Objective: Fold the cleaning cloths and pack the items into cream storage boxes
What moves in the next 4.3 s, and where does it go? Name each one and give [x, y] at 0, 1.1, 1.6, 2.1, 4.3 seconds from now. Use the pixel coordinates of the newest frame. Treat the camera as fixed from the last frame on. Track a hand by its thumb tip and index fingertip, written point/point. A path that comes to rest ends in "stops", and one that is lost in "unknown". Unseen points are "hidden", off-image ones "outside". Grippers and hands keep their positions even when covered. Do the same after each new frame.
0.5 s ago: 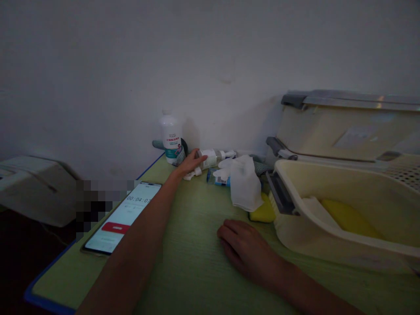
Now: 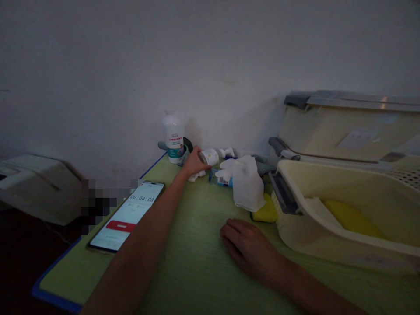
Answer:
left hand: [211, 167]/[204, 153] [207, 152]/[205, 149] unknown
right hand: [226, 239]/[224, 244] [226, 238]/[224, 244] [227, 237]/[224, 244] [221, 183]/[215, 168] [213, 147]/[215, 143]

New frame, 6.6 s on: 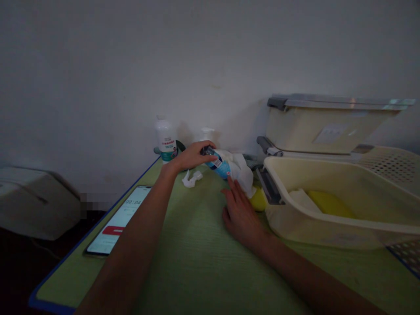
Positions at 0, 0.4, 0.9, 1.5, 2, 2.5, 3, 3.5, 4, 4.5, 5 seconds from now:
blue detergent bottle: [218, 164] [208, 166] [219, 168] [238, 188] [221, 201] [216, 204] [215, 203] [216, 203] [217, 203] [217, 202] [221, 196]
left hand: [215, 157]/[216, 150] [204, 144]/[199, 148] [201, 165]/[209, 167] [233, 198]/[240, 204] [213, 183]/[235, 193] [206, 180]/[227, 193] [206, 179]/[227, 190] [210, 179]/[228, 187] [205, 180]/[228, 188] [207, 182]/[222, 191] [232, 203]/[223, 184]
right hand: [228, 208]/[220, 193] [228, 205]/[225, 183] [224, 200]/[229, 174] [235, 202]/[233, 185] [221, 221]/[222, 182] [212, 227]/[215, 184] [212, 224]/[221, 180] [213, 225]/[223, 180] [213, 223]/[225, 178] [214, 224]/[226, 178] [216, 219]/[231, 175]

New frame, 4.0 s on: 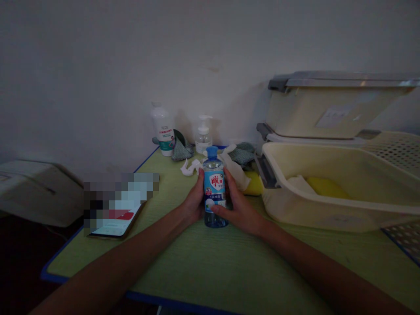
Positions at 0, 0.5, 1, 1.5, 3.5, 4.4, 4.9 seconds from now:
blue detergent bottle: [215, 189] [215, 189] [218, 182] [202, 156] [200, 148] stops
grey-green cleaning cloth with checked trim: [243, 155] [243, 155] [243, 155] [243, 155] [218, 217] [215, 208] [212, 196]
left hand: [203, 167]/[226, 175] [205, 169]/[220, 177] [228, 188]/[221, 170] [209, 172]/[202, 159] [217, 206]/[219, 203] [200, 186]/[194, 194] [192, 175]/[191, 186]
right hand: [210, 207]/[222, 164] [210, 208]/[224, 164] [212, 204]/[228, 161] [216, 206]/[210, 175] [223, 189]/[225, 164] [223, 181]/[214, 174] [223, 171]/[215, 158]

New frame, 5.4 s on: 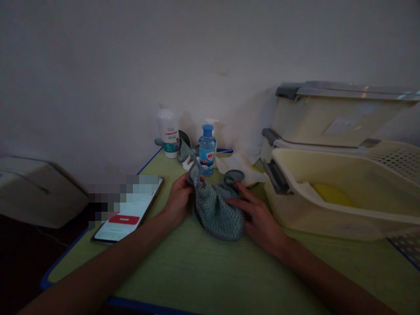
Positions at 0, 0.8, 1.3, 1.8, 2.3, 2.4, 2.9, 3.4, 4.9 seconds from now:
grey-green cleaning cloth with checked trim: [219, 206] [210, 203] [215, 201] [224, 146] [213, 241] [218, 243] [218, 243] [218, 243] [222, 237]
left hand: [201, 187]/[200, 178] [182, 161]/[176, 160] [118, 133]/[116, 137] [90, 101]/[100, 92] [124, 287]/[159, 253] [142, 269]/[181, 235] [214, 211]/[215, 193] [216, 212]/[211, 189] [197, 250]/[210, 219]
right hand: [239, 212]/[224, 197] [249, 201]/[236, 194] [326, 162]/[332, 169] unknown

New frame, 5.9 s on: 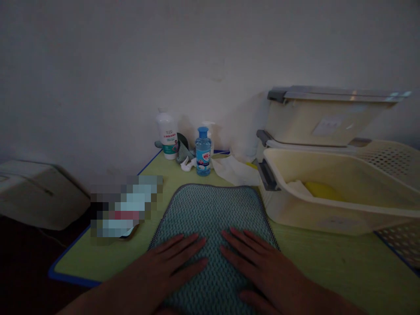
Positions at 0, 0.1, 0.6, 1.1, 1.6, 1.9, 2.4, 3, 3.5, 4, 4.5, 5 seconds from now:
grey-green cleaning cloth with checked trim: [213, 243] [214, 244] [214, 246] [216, 248] [217, 236] [218, 234] [217, 234] [214, 231] [215, 233] [215, 233] [214, 232] [219, 230]
left hand: [179, 313]/[209, 263] [167, 313]/[207, 273] [151, 296]/[184, 278] unknown
right hand: [241, 296]/[220, 251] [248, 308]/[221, 268] [281, 314]/[239, 297] [258, 242]/[252, 248] [252, 214]/[242, 212] [257, 214]/[242, 208] [256, 214]/[242, 211] [255, 211]/[241, 211] [254, 211]/[240, 210] [255, 210]/[240, 208] [254, 214]/[237, 207] [228, 241]/[225, 208]

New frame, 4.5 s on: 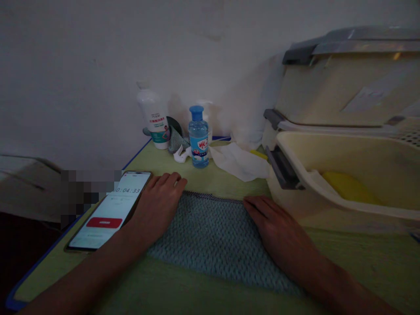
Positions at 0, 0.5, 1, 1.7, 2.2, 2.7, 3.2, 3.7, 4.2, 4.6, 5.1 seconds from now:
grey-green cleaning cloth with checked trim: [213, 238] [219, 233] [219, 233] [217, 230] [204, 220] stops
left hand: [178, 189]/[184, 187] [213, 224]/[213, 195] [213, 230]/[219, 194] [203, 221]/[227, 215] [219, 243]/[228, 209] unknown
right hand: [262, 214]/[241, 205] [231, 247]/[227, 207] [231, 253]/[228, 206] [237, 243]/[232, 206] [258, 221]/[237, 215] [256, 217]/[247, 211] [256, 220]/[247, 208] [260, 219]/[252, 210] [261, 217]/[248, 214] [261, 219]/[248, 212] [255, 218]/[253, 211]

